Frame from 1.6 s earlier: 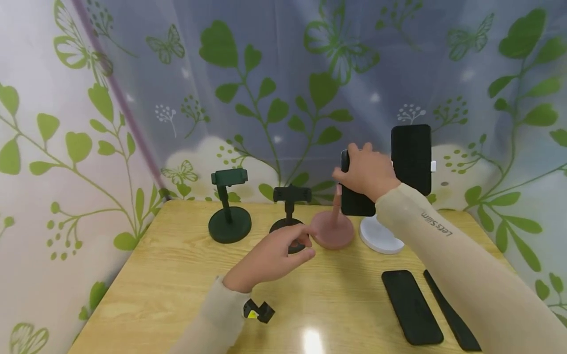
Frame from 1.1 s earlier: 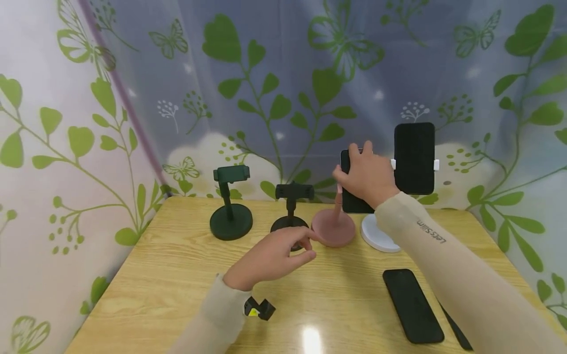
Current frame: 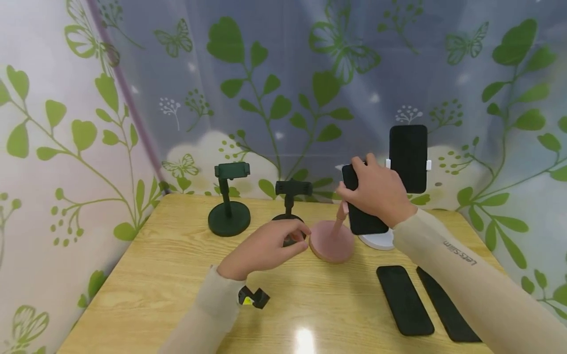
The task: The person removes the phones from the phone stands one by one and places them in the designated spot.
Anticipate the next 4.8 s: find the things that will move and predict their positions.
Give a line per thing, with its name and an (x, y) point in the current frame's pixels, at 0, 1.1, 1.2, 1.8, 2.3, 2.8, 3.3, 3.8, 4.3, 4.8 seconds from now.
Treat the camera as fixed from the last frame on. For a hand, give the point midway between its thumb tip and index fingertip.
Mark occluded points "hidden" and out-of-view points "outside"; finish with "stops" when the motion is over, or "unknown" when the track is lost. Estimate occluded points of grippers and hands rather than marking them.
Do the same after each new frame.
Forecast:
pink phone stand: (338, 222) (319, 289) (316, 292) (307, 299) (306, 300) (304, 298) (304, 297) (304, 289) (304, 285) (309, 283)
black phone with silver edge: (364, 200) (349, 256) (346, 260) (335, 270) (335, 268) (331, 265) (331, 265) (330, 256) (332, 253) (335, 250)
left hand: (309, 237) (320, 276) (320, 277) (310, 285) (305, 283) (306, 283) (305, 284) (307, 272) (308, 263) (312, 258)
right hand: (345, 174) (325, 218) (322, 219) (310, 224) (342, 256) (336, 266) (333, 271) (336, 266) (347, 228) (337, 197)

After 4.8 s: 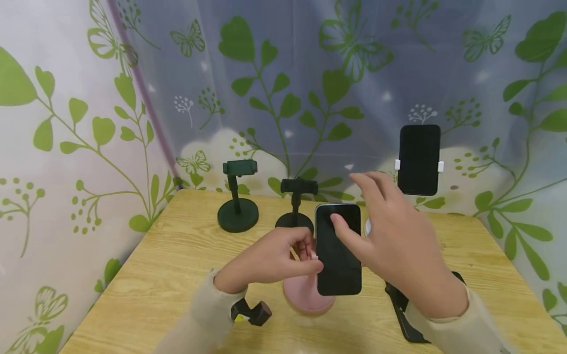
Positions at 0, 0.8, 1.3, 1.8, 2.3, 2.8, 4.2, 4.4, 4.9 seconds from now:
right hand: (340, 197) (317, 219) (316, 220) (317, 219) (318, 221) stops

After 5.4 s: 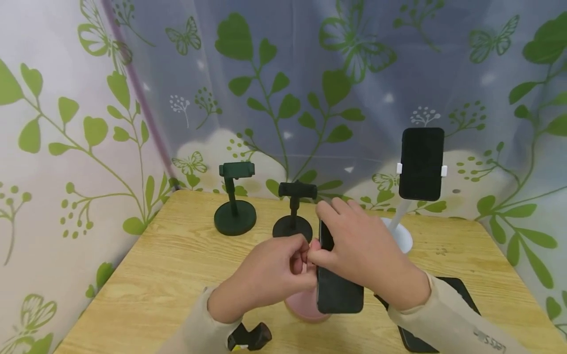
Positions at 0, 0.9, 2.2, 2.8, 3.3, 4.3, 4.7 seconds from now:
pink phone stand: (309, 293) (314, 295) (322, 283) stops
black phone with silver edge: (340, 266) (344, 269) (380, 314) (376, 312) (376, 314) (378, 317) (380, 316)
left hand: (305, 264) (315, 265) (323, 266) stops
right hand: (322, 231) (326, 232) (361, 276) (351, 272) stops

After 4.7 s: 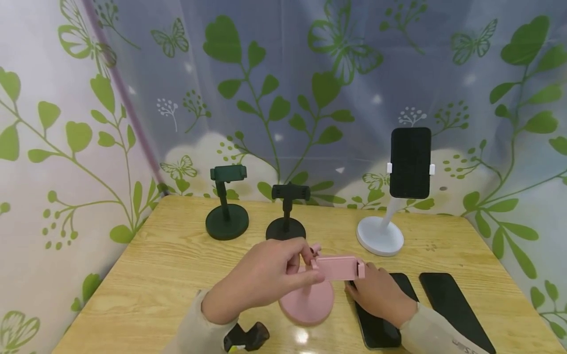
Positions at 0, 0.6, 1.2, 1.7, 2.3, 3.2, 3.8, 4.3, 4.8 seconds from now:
pink phone stand: (316, 285) (314, 286) (315, 286) (315, 288) (322, 285) (336, 249) (337, 226) stops
left hand: (316, 268) (313, 269) (312, 270) (313, 274) (328, 262) (328, 208) (340, 196) (337, 203) (324, 227)
right hand: (343, 272) (347, 248) (360, 223) (380, 213) (391, 213) (409, 217) (417, 218) (405, 216) (399, 213)

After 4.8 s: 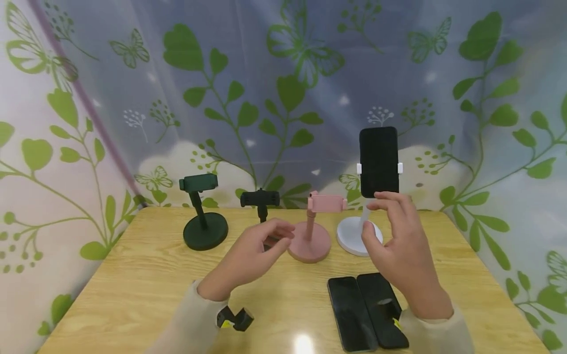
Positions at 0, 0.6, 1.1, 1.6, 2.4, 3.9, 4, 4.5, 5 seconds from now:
white phone stand: (366, 212) (366, 212) (366, 212) (366, 212) (367, 215) (330, 292) (314, 297) (281, 311) (283, 316)
black phone with dark edge: (379, 162) (379, 162) (379, 162) (379, 162) (380, 166) (340, 226) (320, 233) (281, 251) (284, 257)
left hand: (295, 231) (279, 231) (275, 231) (281, 236) (281, 240) (274, 266) (275, 267) (267, 264) (259, 274)
right hand: (365, 215) (355, 214) (355, 209) (409, 163) (391, 166) (364, 218) (345, 224) (303, 239) (304, 243)

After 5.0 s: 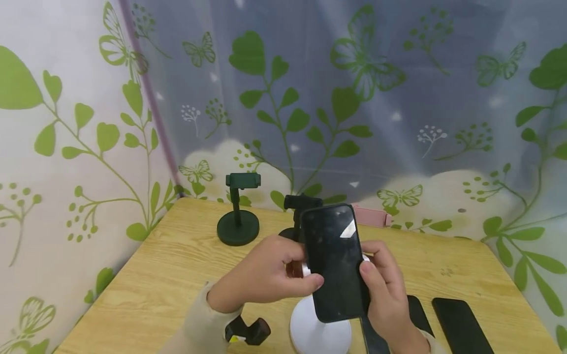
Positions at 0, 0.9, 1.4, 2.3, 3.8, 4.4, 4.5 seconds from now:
left hand: (307, 275) (326, 279) (324, 275) (302, 264) stops
right hand: (355, 251) (347, 260) (343, 270) (347, 289) (337, 269) (348, 276) (360, 263)

